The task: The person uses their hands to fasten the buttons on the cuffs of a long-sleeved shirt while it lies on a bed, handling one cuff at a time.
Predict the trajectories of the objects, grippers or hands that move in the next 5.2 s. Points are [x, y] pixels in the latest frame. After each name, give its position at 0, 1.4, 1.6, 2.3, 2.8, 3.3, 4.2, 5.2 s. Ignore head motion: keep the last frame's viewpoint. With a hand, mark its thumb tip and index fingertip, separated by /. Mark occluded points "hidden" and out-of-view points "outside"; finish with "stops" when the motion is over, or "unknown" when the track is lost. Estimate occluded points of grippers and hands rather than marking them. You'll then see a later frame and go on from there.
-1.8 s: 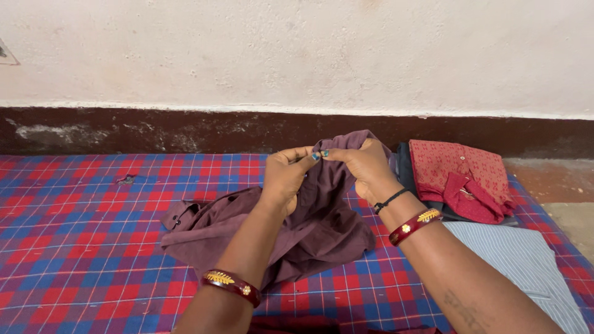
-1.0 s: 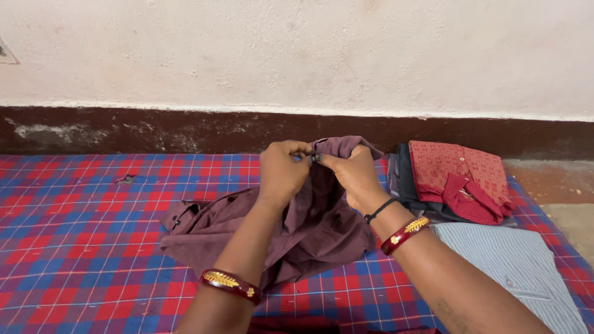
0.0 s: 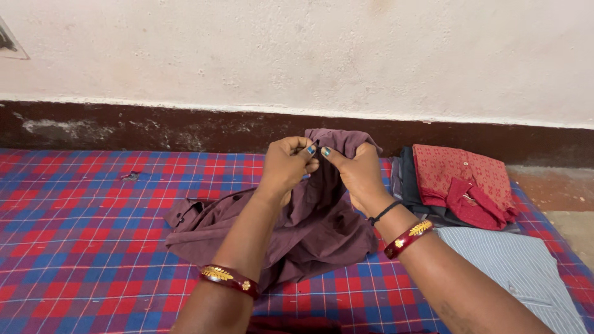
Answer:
left hand: [313, 149]/[316, 152] [304, 157]/[306, 148] [310, 159]/[315, 150] [319, 158]/[322, 154] [326, 156]/[325, 151] [324, 150]/[323, 146] [325, 151]/[324, 149] [332, 148]/[331, 144]
right hand: [322, 151]/[323, 145] [338, 162]/[363, 166] [333, 150]/[333, 123] [330, 162]/[328, 153] [334, 156]/[335, 150] [334, 151]/[340, 146] [339, 144]/[341, 144] [342, 146]/[340, 135]

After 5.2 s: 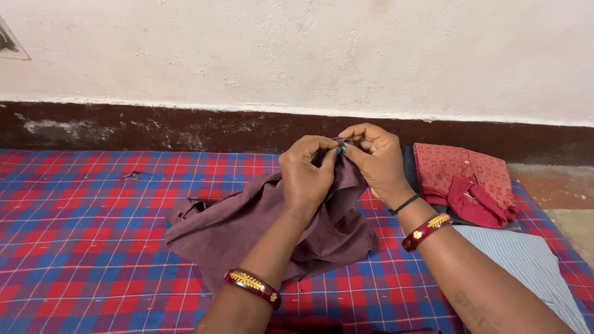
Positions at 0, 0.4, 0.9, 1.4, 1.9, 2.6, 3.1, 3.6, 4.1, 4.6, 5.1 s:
left hand: [333, 148]/[332, 143] [332, 144]/[329, 135] [330, 144]/[327, 136] [327, 144]/[323, 141] [325, 147]/[320, 144] [325, 145]/[322, 138] [322, 141]/[319, 134] [320, 139]/[317, 133] [319, 144]/[320, 132] [327, 144]/[327, 132] [330, 140]/[331, 127]
right hand: [343, 146]/[341, 135] [341, 145]/[342, 140] [341, 145]/[342, 139] [336, 145]/[335, 142] [336, 145]/[333, 140] [335, 143]/[336, 133] [332, 142]/[332, 141] [331, 142]/[330, 138] [343, 132]/[336, 131] [338, 135]/[330, 134] [351, 123]/[345, 130]

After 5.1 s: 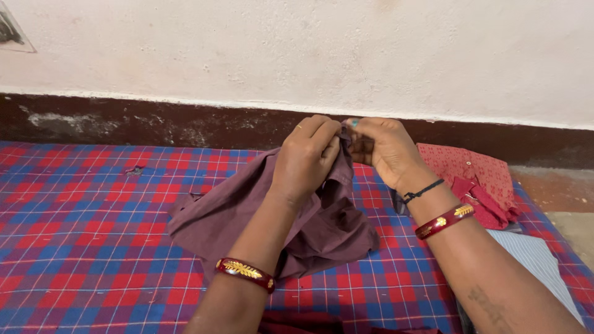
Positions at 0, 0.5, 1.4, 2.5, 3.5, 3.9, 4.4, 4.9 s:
left hand: [336, 137]/[338, 124] [337, 152]/[340, 138] [331, 146]/[333, 133] [333, 145]/[332, 134] [331, 145]/[330, 139] [330, 147]/[329, 143] [318, 137]/[319, 136] [315, 133]/[315, 129]
right hand: [357, 121]/[351, 128] [351, 135]/[350, 141] [345, 133]/[344, 140] [343, 142]/[340, 132] [339, 142]/[336, 134] [338, 141]/[335, 138] [341, 143]/[333, 129] [350, 148]/[348, 161]

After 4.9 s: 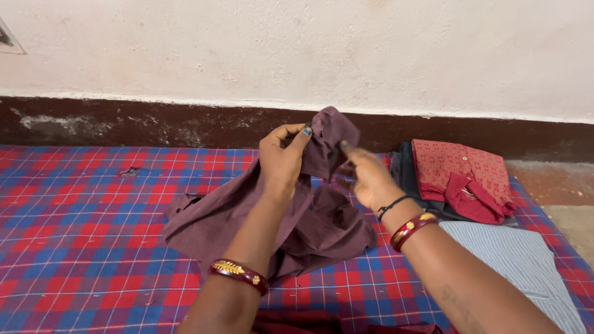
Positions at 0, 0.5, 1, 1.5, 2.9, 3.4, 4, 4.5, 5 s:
mauve long-sleeved shirt: [300, 214] [304, 212] [296, 213] [297, 215] [306, 206] [311, 189] [312, 196] [330, 180] [334, 184]
left hand: [307, 132]/[308, 128] [303, 163]/[299, 136] [332, 172]/[327, 154] [304, 157]/[300, 151] [340, 178]/[334, 124] [283, 179]/[273, 161] [307, 152]/[309, 130] [291, 198]/[292, 186] [290, 194]/[278, 154]
right hand: [344, 146]/[343, 159] [382, 113]/[380, 114] [363, 113]/[354, 108] [345, 114]/[340, 103] [363, 125]/[362, 118] [388, 95]/[393, 85] [351, 141]/[349, 136] [383, 110]/[364, 110] [415, 105]/[363, 96]

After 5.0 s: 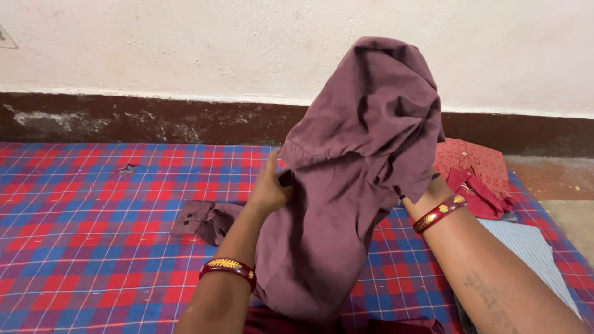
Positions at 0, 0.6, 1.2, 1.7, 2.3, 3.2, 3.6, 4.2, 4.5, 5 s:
mauve long-sleeved shirt: [336, 180] [318, 187] [320, 217] [327, 192] [323, 208] [321, 217] [325, 226] [328, 215] [329, 233] [332, 228]
left hand: [290, 190]/[278, 150] [260, 137]/[248, 123] [344, 137]/[345, 117] [302, 185]/[289, 172] [316, 140]/[317, 122] [253, 150]/[249, 145] [308, 136]/[309, 127] [283, 146]/[284, 148] [313, 157]/[317, 156] [284, 181]/[272, 175]
right hand: [420, 99]/[367, 90] [384, 128]/[387, 128] [333, 148]/[343, 148] [373, 89]/[376, 85] [343, 142]/[354, 144] [354, 147]/[368, 160] [325, 155]/[326, 142] [372, 145]/[378, 137] [324, 184]/[319, 147] [362, 160]/[362, 156]

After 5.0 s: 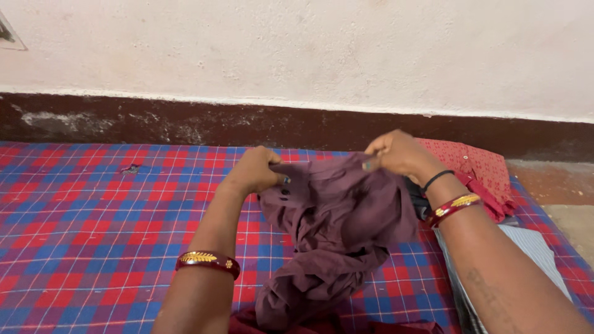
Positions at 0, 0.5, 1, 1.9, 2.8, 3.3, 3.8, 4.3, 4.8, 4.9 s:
left hand: [286, 181]/[273, 174] [303, 140]/[276, 107] [322, 168]/[306, 163] [317, 157]/[307, 153] [320, 153]/[317, 147] [325, 157]/[322, 152] [327, 155]/[325, 150] [324, 156]/[323, 152] stops
right hand: [363, 161]/[362, 156] [330, 153]/[327, 147] [348, 144]/[356, 129] [336, 157]/[333, 155] [337, 148]/[334, 148] [338, 149]/[339, 151] [339, 153]/[338, 150] [338, 154]/[336, 154] stops

